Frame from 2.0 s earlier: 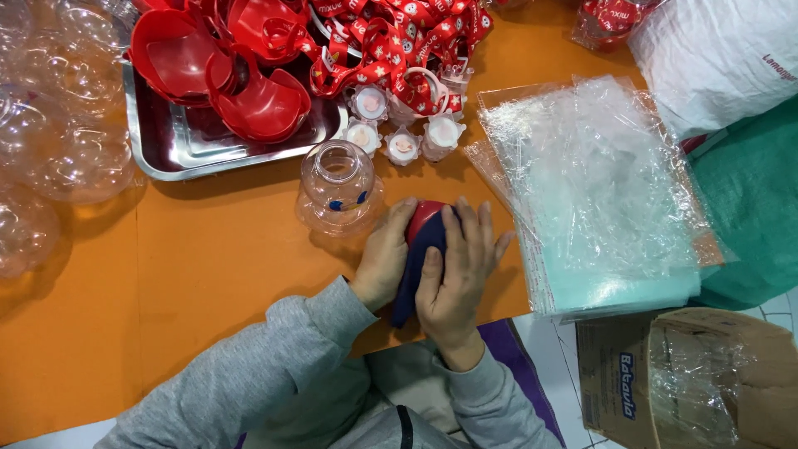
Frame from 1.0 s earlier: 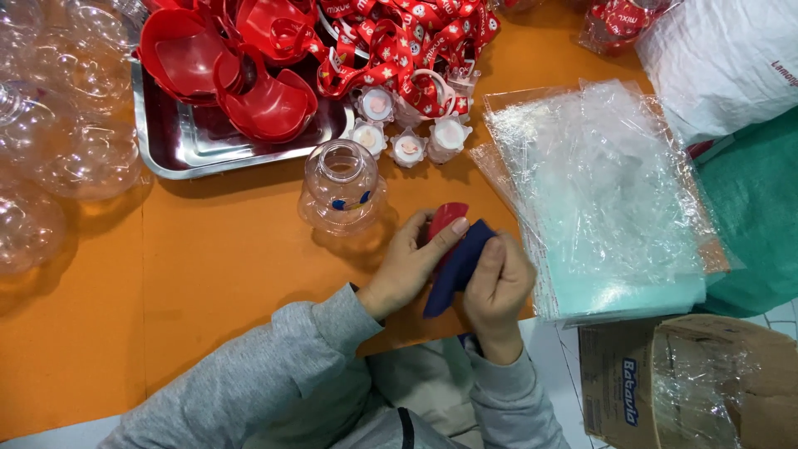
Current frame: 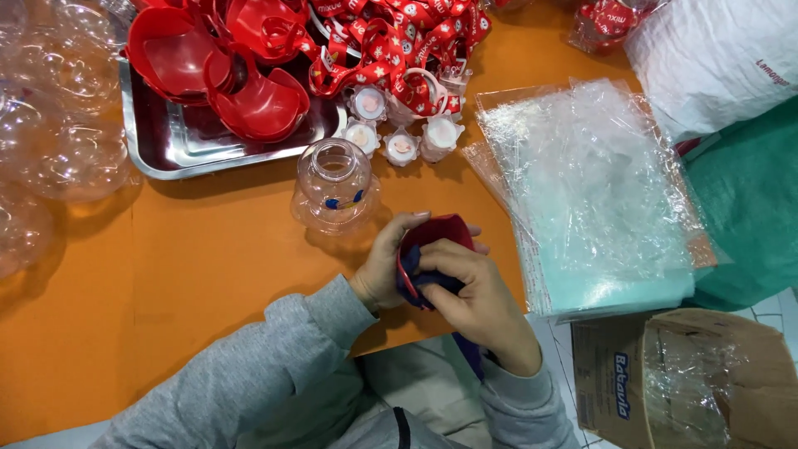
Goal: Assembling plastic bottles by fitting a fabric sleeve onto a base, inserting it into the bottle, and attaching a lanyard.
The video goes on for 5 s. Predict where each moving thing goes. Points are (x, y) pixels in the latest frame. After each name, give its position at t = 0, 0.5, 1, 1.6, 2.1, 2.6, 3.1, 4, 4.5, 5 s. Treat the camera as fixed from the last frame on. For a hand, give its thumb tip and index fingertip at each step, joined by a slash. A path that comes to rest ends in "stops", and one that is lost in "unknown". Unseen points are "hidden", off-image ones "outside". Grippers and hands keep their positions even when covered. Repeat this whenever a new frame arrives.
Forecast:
red curved plastic shell: (434, 247) (438, 253) (427, 256) (427, 245) (424, 246) (416, 246) (421, 238) (411, 242) (429, 242) (461, 246)
navy blue cloth: (431, 281) (421, 289) (436, 245) (430, 279) (427, 265) (434, 235) (431, 305) (428, 233) (438, 325) (506, 240)
left hand: (438, 207)/(473, 230) (431, 211)/(475, 235) (421, 203)/(443, 220) (422, 202)/(460, 208) (417, 204)/(443, 220) (411, 198)/(432, 214) (412, 200)/(460, 206) (407, 193)/(428, 207) (418, 209)/(455, 222) (438, 216)/(445, 234)
right hand: (420, 276)/(404, 274) (409, 291)/(402, 295) (443, 228)/(448, 221) (424, 266)/(411, 260) (424, 245)/(423, 241) (442, 227)/(445, 211) (425, 274)/(407, 272) (439, 221)/(442, 217) (436, 287)/(414, 278) (534, 226)/(496, 259)

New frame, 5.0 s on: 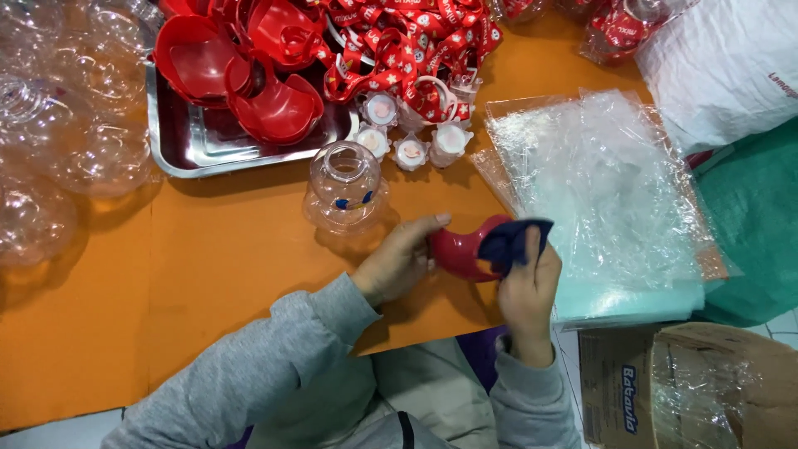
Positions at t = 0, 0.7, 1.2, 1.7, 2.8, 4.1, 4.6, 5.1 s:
red curved plastic shell: (468, 249) (445, 238) (449, 245) (433, 248) (422, 249) (449, 219) (477, 224) (426, 232)
navy blue cloth: (511, 243) (476, 208) (472, 199) (464, 213) (453, 218) (494, 212) (519, 211) (431, 238)
left hand: (446, 219)/(452, 237) (446, 193)/(463, 222) (451, 215)/(458, 245) (435, 186)/(451, 219) (433, 195)/(445, 230) (443, 205)/(453, 206) (445, 211)/(455, 196) (420, 188)/(451, 209)
right hand: (540, 231)/(501, 262) (451, 254)/(468, 203) (477, 226)/(480, 186) (436, 258)/(431, 210) (420, 263)/(434, 217) (477, 234)/(501, 201) (535, 232)/(525, 202) (425, 248)/(414, 256)

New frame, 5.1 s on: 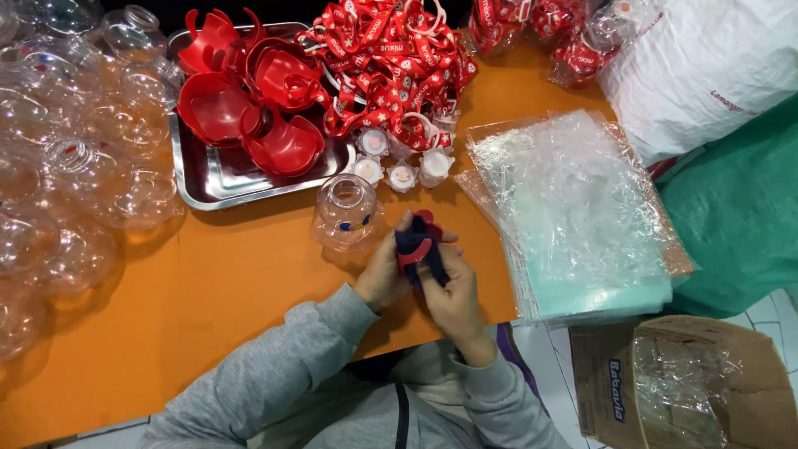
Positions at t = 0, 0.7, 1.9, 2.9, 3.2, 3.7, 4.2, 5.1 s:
red curved plastic shell: (419, 244) (412, 237) (409, 235) (411, 256) (408, 242) (404, 237) (408, 239) (411, 236)
navy blue cloth: (423, 249) (416, 252) (393, 254) (410, 214) (409, 247) (402, 246) (407, 237) (406, 265)
left hand: (412, 209)/(438, 224) (406, 197)/(433, 215) (404, 210)/(432, 222) (403, 206)/(425, 219) (400, 200)/(426, 220) (402, 194)/(422, 217) (401, 203)/(418, 223) (410, 193)/(422, 227)
right hand: (418, 258)/(409, 264) (405, 268)/(401, 240) (395, 252)/(388, 247) (420, 214)/(417, 207) (419, 253)/(409, 250) (395, 250)/(393, 243) (410, 256)/(406, 225) (403, 252)/(396, 259)

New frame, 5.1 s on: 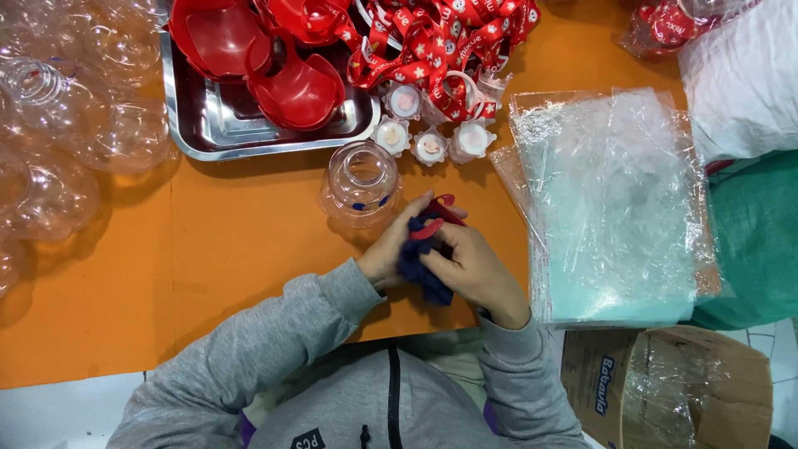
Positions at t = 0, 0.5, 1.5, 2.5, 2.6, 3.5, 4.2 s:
red curved plastic shell: (433, 226) (433, 233) (481, 230) (454, 239) (457, 237) (468, 234) (472, 243)
navy blue cloth: (423, 258) (439, 213) (505, 205) (461, 206) (465, 202) (501, 221) (510, 230)
left hand: (439, 177)/(446, 215) (425, 189)/(451, 207) (453, 207)/(467, 215) (456, 215)/(465, 219) (453, 219)/(466, 223) (457, 206)/(472, 216) (456, 216)/(463, 243)
right hand: (422, 243)/(412, 249) (451, 214)/(452, 192) (497, 202)/(496, 199) (484, 211)/(475, 181) (492, 201)/(474, 180) (508, 223)/(494, 204) (511, 234)/(496, 228)

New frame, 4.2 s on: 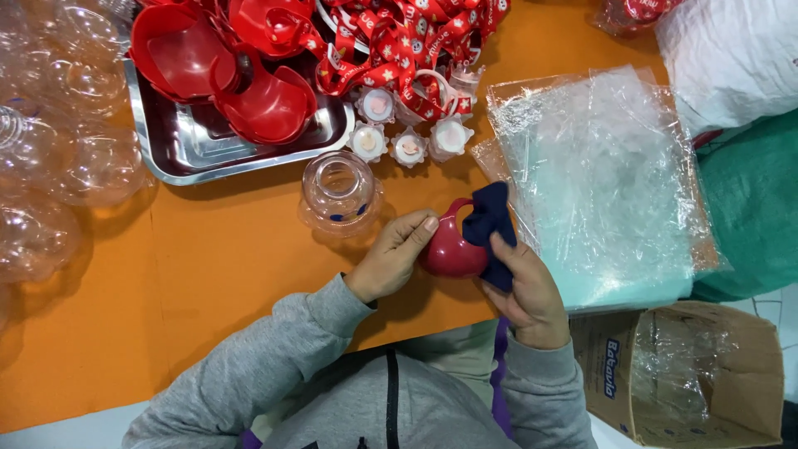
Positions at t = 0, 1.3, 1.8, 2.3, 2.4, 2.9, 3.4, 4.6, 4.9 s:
red curved plastic shell: (454, 244) (452, 260) (455, 247) (439, 235) (435, 232) (432, 224) (433, 224) (455, 223) (449, 216)
navy blue cloth: (491, 228) (458, 213) (490, 213) (446, 243) (436, 245) (422, 264) (423, 248) (508, 226) (449, 226)
left hand: (435, 219)/(445, 245) (440, 238)/(438, 270) (474, 284)/(460, 202) (421, 216)/(452, 198) (413, 209)/(448, 193) (404, 194)/(440, 202) (411, 197)/(440, 210) (449, 208)/(458, 213) (445, 210)/(457, 216)
right hand: (493, 231)/(477, 227) (478, 225)/(457, 245) (505, 206)/(480, 223) (448, 242)/(447, 227) (435, 250)/(428, 237) (421, 259)/(412, 246) (413, 243)/(409, 224) (497, 220)/(503, 207) (457, 256)/(445, 240)

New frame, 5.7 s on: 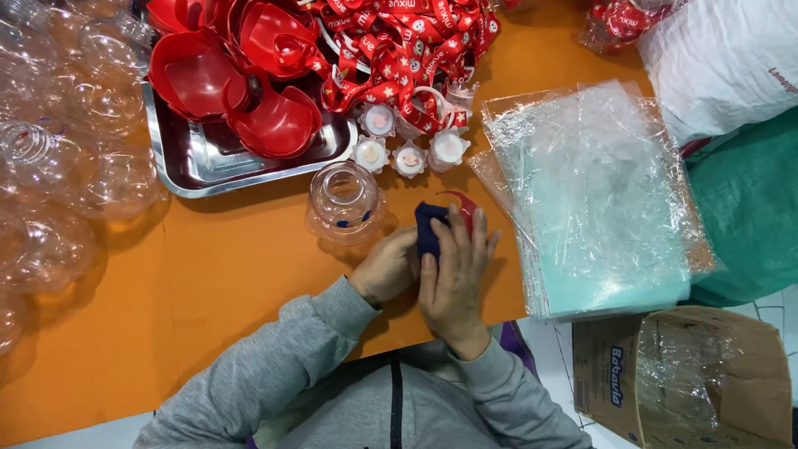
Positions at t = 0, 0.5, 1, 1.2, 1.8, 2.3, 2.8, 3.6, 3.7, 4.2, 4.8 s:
red curved plastic shell: (455, 222) (443, 240) (439, 238) (450, 234) (444, 248) (449, 253) (441, 256) (437, 238) (433, 231) (441, 242) (458, 239)
navy blue cloth: (430, 231) (463, 214) (457, 214) (485, 211) (461, 222) (492, 233) (465, 214) (455, 244) (460, 250) (460, 214) (487, 223)
left hand: (437, 227)/(451, 232) (428, 240)/(428, 246) (447, 250)/(455, 247) (447, 234)/(458, 231) (443, 225)/(447, 240) (470, 285)/(452, 270) (466, 279)/(447, 269) (455, 267)/(438, 256) (454, 246)/(449, 243) (434, 229)/(446, 248) (434, 223)/(454, 235)
right hand: (434, 250)/(436, 219) (480, 221)/(462, 196) (474, 218)/(460, 206) (503, 223)/(498, 194) (476, 212)/(461, 202) (510, 219)/(494, 217) (458, 216)/(456, 216) (447, 255)/(440, 244) (455, 263)/(454, 244) (459, 242)/(458, 204) (501, 238)/(493, 203)

